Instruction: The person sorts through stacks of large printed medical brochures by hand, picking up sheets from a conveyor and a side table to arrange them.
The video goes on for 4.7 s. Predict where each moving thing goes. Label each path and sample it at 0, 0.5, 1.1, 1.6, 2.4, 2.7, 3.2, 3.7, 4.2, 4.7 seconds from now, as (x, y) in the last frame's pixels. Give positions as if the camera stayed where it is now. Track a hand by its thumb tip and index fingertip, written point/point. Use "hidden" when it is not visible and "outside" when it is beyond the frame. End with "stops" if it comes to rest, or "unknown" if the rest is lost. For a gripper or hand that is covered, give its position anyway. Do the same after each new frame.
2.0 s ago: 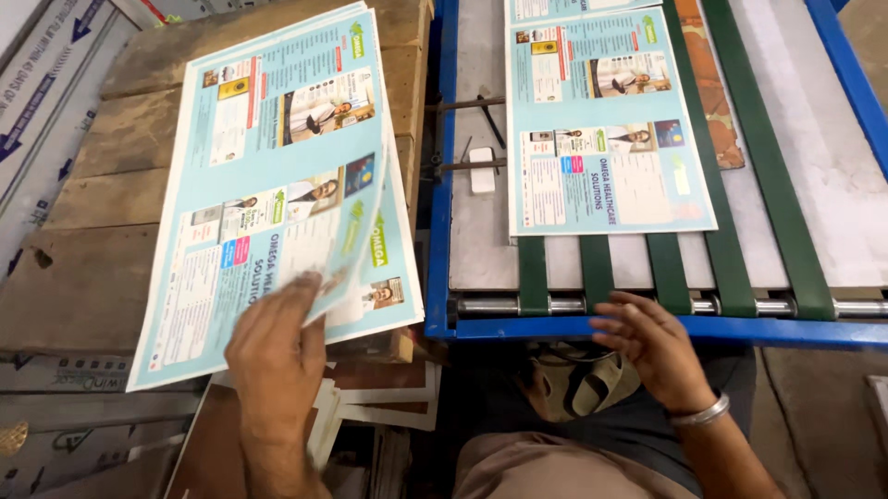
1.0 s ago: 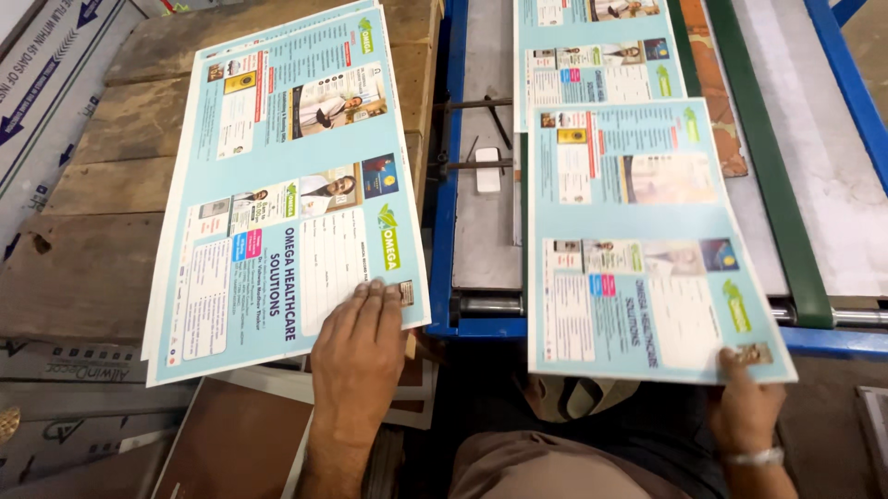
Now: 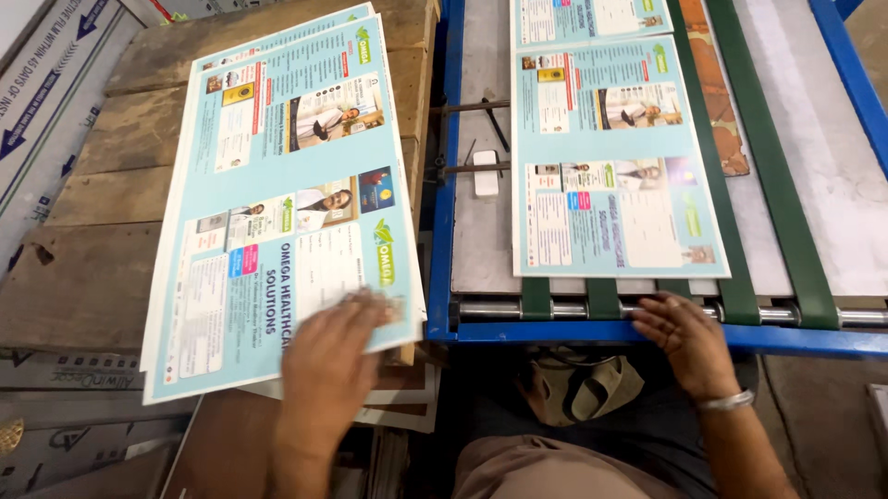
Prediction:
light blue brochure sheet: (284, 201) (398, 238) (646, 225) (628, 231) (588, 27) stops
light blue brochure sheet: hidden (288, 186) (288, 186) (288, 186) (277, 188) (377, 200) (609, 185) (633, 254) (622, 190) (590, 50)
light blue brochure sheet: hidden hidden hidden hidden (283, 184) (283, 184) (283, 184) (283, 184) (283, 184) (264, 191)
left hand: (367, 332)/(371, 297) (558, 387)/(538, 322) (393, 311)/(376, 276) (389, 319)/(380, 291) (329, 322)/(333, 279) (459, 334)/(454, 283) (404, 332)/(383, 285) (382, 313)/(376, 290) (385, 325)/(378, 292) (320, 324)/(316, 279)
right hand: (672, 298)/(655, 292) (582, 330)/(563, 311) (761, 330)/(769, 314) (734, 355)/(730, 352) (686, 297)/(665, 293) (590, 345)/(555, 321) (706, 287)/(717, 283) (731, 385)/(736, 374) (704, 291)/(709, 284) (668, 292)/(651, 287)

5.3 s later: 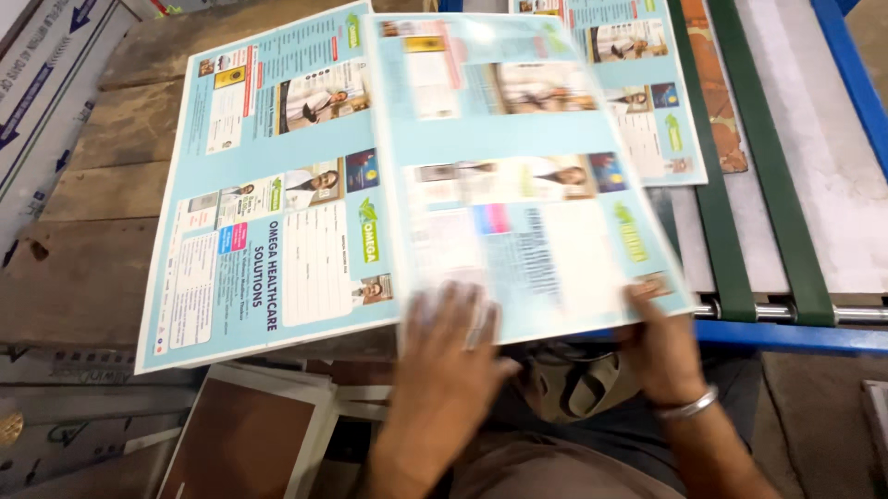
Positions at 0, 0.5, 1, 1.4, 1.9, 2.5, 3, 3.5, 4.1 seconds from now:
light blue brochure sheet: (520, 173) (628, 237) (626, 207) (618, 156) (605, 22) stops
light blue brochure sheet: (277, 183) (277, 183) (277, 183) (277, 183) (271, 183) (555, 164) (626, 234) (626, 184) outside
left hand: (511, 365)/(488, 306) (393, 310)/(380, 270) (396, 311)/(381, 272) (389, 308)/(382, 275) (335, 312)/(337, 272) (483, 352)/(441, 291) (384, 303)/(377, 278) (390, 312)/(382, 285) (348, 294)/(349, 260)
right hand: (629, 287)/(628, 278) (718, 360)/(724, 347) (705, 332)/(707, 325) (695, 257)/(693, 248) (663, 276)/(645, 273) (645, 278)/(652, 275) (705, 364)/(716, 342) (693, 286)/(703, 270) (659, 297)/(640, 287)

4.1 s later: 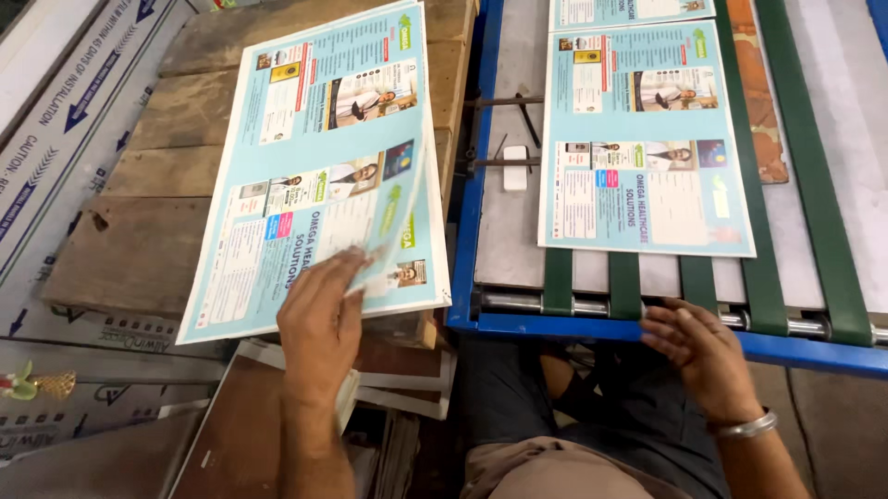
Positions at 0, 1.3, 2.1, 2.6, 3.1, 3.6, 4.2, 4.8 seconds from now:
light blue brochure sheet: (316, 173) (653, 249) (627, 27) stops
light blue brochure sheet: (419, 270) (419, 270) (314, 168) (466, 189) (670, 197) (655, 247) (647, 165) (630, 25)
light blue brochure sheet: hidden hidden hidden (274, 180) (274, 180) (274, 180) (274, 180) (451, 189)
left hand: (369, 290)/(372, 257) (406, 300)/(401, 279) (384, 316)/(385, 278) (581, 367)/(573, 311) (407, 309)/(401, 268) (406, 308)/(405, 280) (407, 325)/(406, 286) (541, 360)/(530, 304)
right hand: (683, 311)/(663, 300) (742, 387)/(743, 381) (707, 278)/(692, 274) (605, 321)/(582, 306) (774, 305)/(781, 291) (760, 382)/(756, 374) (720, 293)/(703, 287) (582, 344)/(560, 306)

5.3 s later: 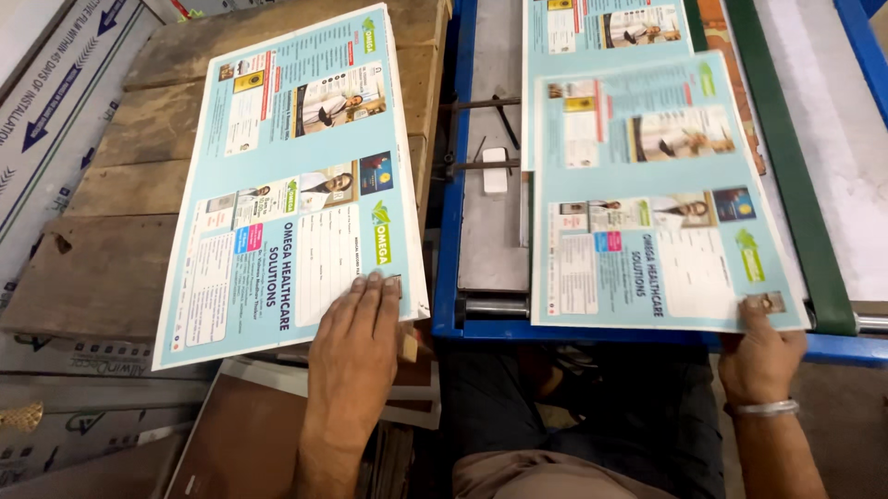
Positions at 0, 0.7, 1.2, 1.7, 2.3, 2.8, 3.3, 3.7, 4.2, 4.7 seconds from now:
light blue brochure sheet: (655, 191) (642, 236) (636, 167) (611, 31) (611, 31) (611, 31) (611, 31) (611, 31) hidden hidden
light blue brochure sheet: (294, 180) (294, 180) (294, 180) (357, 211) (650, 192) (644, 253) (645, 192) (636, 117) stops
light blue brochure sheet: hidden hidden hidden (298, 182) (298, 182) (298, 182) (298, 182) (287, 189) (478, 194) (655, 210)
left hand: (395, 319)/(389, 279) (390, 322)/(391, 296) (397, 342)/(393, 299) (454, 338)/(453, 297) (400, 319)/(395, 279) (399, 317)/(394, 292) (403, 326)/(401, 295) (323, 312)/(324, 277) (546, 379)/(520, 312) (395, 313)/(392, 283)
right hand: (745, 297)/(750, 288) (732, 364)/(730, 363) (716, 279)/(706, 274) (608, 345)/(576, 322) (736, 302)/(745, 297) (739, 392)/(741, 384) (729, 302)/(729, 294) (710, 310)/(695, 300) (622, 309)/(611, 294) (758, 324)/(758, 317)

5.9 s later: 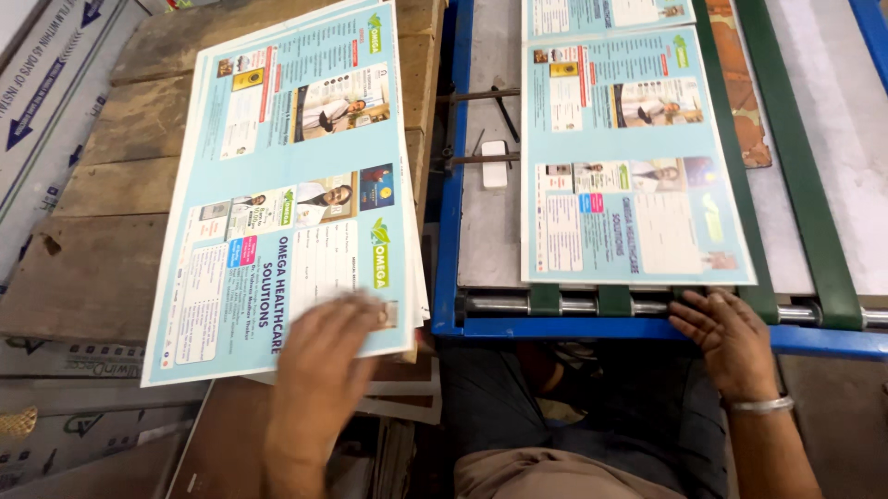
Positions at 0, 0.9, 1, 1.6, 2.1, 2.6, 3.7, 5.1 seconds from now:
light blue brochure sheet: (284, 191) (504, 185) (575, 189) (642, 240) (636, 174) (624, 121) (624, 121) hidden
light blue brochure sheet: hidden (291, 191) (291, 191) (291, 191) (291, 191) (281, 201) (644, 236) (604, 35)
light blue brochure sheet: hidden hidden hidden hidden hidden (401, 271) (401, 271) (436, 210)
left hand: (370, 344)/(366, 305) (500, 370)/(473, 309) (450, 350)/(421, 295) (396, 324)/(386, 298) (384, 323)/(383, 301) (351, 329)/(362, 295) (390, 313)/(386, 288) (571, 378)/(548, 313)
right hand: (717, 296)/(705, 288) (653, 291)/(649, 277) (703, 290)/(703, 272) (748, 370)/(760, 351) (728, 274)/(725, 264) (653, 315)/(630, 297) (745, 365)/(749, 352) (587, 349)/(562, 315)

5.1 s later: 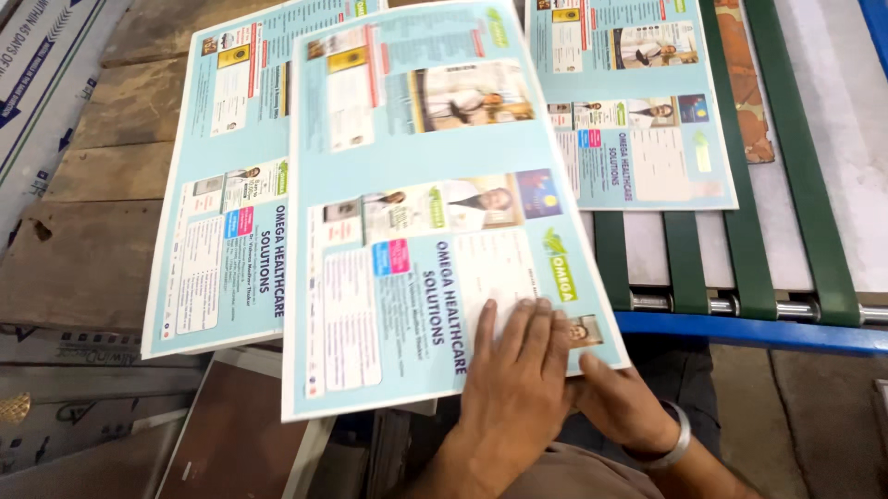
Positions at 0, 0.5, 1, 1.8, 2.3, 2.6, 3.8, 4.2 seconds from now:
light blue brochure sheet: (437, 205) (645, 188) (644, 234) (631, 113) (631, 113) (631, 113) (631, 113) hidden
light blue brochure sheet: (233, 180) (233, 180) (233, 180) (283, 171) (442, 188) (541, 180) (644, 177) (638, 132)
light blue brochure sheet: hidden hidden hidden hidden (288, 167) (288, 167) (288, 167) (280, 184)
left hand: (569, 376)/(548, 310) (391, 312)/(378, 274) (385, 306)/(383, 286) (354, 319)/(357, 277) (544, 357)/(537, 305) (468, 339)/(440, 287) (399, 324)/(383, 274) (340, 302)/(341, 263)
right hand: (586, 346)/(561, 311) (752, 302)/(757, 288) (741, 374)/(735, 371) (709, 288)/(692, 281) (585, 337)/(561, 297) (669, 285)/(669, 279) (727, 278)/(728, 268) (714, 297)/(696, 288)

